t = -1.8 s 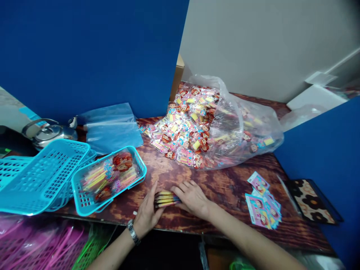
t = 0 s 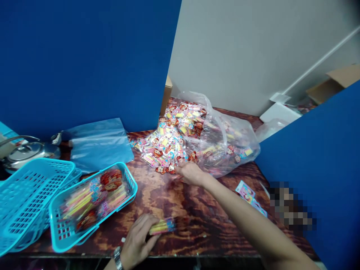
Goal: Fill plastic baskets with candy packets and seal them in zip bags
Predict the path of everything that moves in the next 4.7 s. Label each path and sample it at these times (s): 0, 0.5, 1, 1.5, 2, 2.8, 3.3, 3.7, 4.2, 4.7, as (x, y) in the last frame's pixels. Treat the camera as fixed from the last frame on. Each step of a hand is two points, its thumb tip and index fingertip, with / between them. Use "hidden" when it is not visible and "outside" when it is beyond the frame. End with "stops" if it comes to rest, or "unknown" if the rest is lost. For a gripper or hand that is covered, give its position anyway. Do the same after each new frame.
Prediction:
bundle of candy packets: (163, 226) (164, 225) (163, 226) (164, 225) (163, 226) (164, 225) (162, 225) (163, 227) (163, 226) (156, 222)
small handful of candy packets: (177, 175) (183, 172) (167, 183) (182, 172) (160, 173) (180, 153) (157, 179) (155, 209) (159, 210) (154, 213)
left hand: (157, 232)/(160, 222) (157, 232)/(159, 222) (157, 232)/(159, 222) (157, 232)/(159, 222) (158, 232)/(160, 223) (158, 231)/(160, 223) (154, 231)/(158, 223) (153, 230)/(157, 222) (154, 231)/(159, 224) (158, 228)/(149, 201)
right hand: (178, 178)/(177, 175) (187, 172)/(181, 161) (168, 188)/(165, 182) (185, 173)/(181, 169) (165, 178)/(157, 169) (175, 150)/(180, 148) (160, 185)/(157, 176) (162, 219)/(152, 198) (159, 206)/(161, 202) (167, 245)/(153, 202)

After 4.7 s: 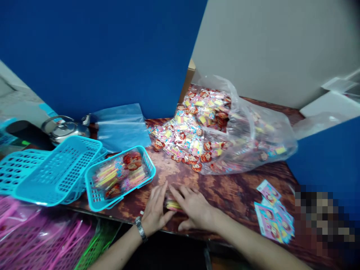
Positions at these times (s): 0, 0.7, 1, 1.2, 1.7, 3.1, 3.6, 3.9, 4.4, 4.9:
bundle of candy packets: (173, 204) (130, 189) (115, 186) (113, 187) (113, 187) hidden hidden hidden hidden hidden
bundle of yellow candy packets: hidden hidden hidden hidden hidden hidden hidden (186, 184) (193, 195) (190, 189)
left hand: (175, 209)/(168, 184) (100, 184)/(112, 174) (95, 179)/(110, 173) (95, 175)/(108, 170) (109, 197)/(107, 165) (119, 194)/(120, 166) (189, 221)/(193, 202) (187, 221)/(192, 202) (187, 222)/(192, 203) (171, 205)/(176, 193)
right hand: (183, 225)/(171, 186) (143, 201)/(117, 177) (128, 194)/(104, 182) (126, 191)/(107, 180) (125, 189)/(105, 179) (169, 192)/(166, 173) (174, 169)/(170, 164) (191, 175)/(188, 166) (183, 184)/(181, 183) (190, 190)/(186, 180)

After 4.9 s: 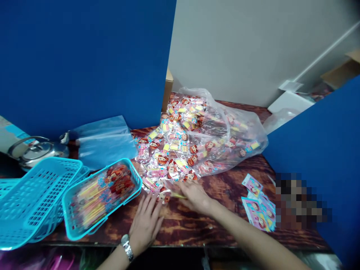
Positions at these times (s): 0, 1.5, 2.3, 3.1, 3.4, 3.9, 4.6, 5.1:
bundle of yellow candy packets: (178, 195) hidden (164, 201) (168, 214) stops
small handful of yellow candy packets: hidden hidden hidden (184, 167) (182, 167) (160, 148) (151, 139) (155, 169)
left hand: (161, 216)/(164, 202) (162, 235)/(167, 232) (161, 208)/(151, 186) (166, 220)/(165, 213) stops

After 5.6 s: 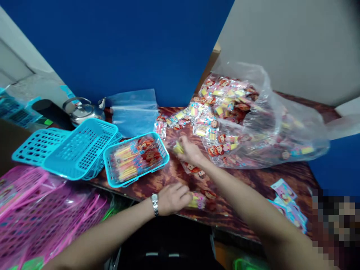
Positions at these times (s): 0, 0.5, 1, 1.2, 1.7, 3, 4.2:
bundle of yellow candy packets: (196, 200) (196, 209) (190, 196) (189, 195) (188, 190) (147, 144) (137, 153)
small handful of yellow candy packets: (181, 150) (182, 176) (185, 177) (184, 183) (187, 183) hidden hidden
left hand: (189, 202)/(190, 199) (189, 208)/(191, 206) (183, 197)/(186, 191) (182, 196)/(187, 182) (187, 196)/(183, 172) (130, 146)/(140, 129) (155, 171)/(150, 143)
right hand: (179, 154)/(179, 140) (186, 177)/(179, 165) (186, 187)/(181, 172) (188, 182)/(183, 177) (192, 202)/(184, 176) (146, 183)/(144, 163) (153, 149)/(146, 138)

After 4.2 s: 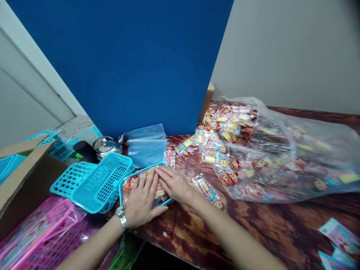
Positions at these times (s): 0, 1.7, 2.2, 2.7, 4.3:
blue perforated basket lid: (73, 178) (67, 181) (72, 183) (24, 151) (151, 193)
right hand: (162, 181)/(155, 170) (72, 172)/(76, 167) (76, 173)/(80, 169) (64, 136)/(55, 131) (155, 169)/(155, 167)

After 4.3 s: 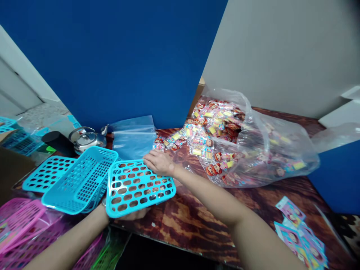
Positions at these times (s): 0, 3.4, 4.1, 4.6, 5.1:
right hand: (144, 162)/(144, 161) (142, 164)/(144, 163) (139, 174)/(139, 164) (140, 171)/(138, 163) (138, 167)/(137, 164)

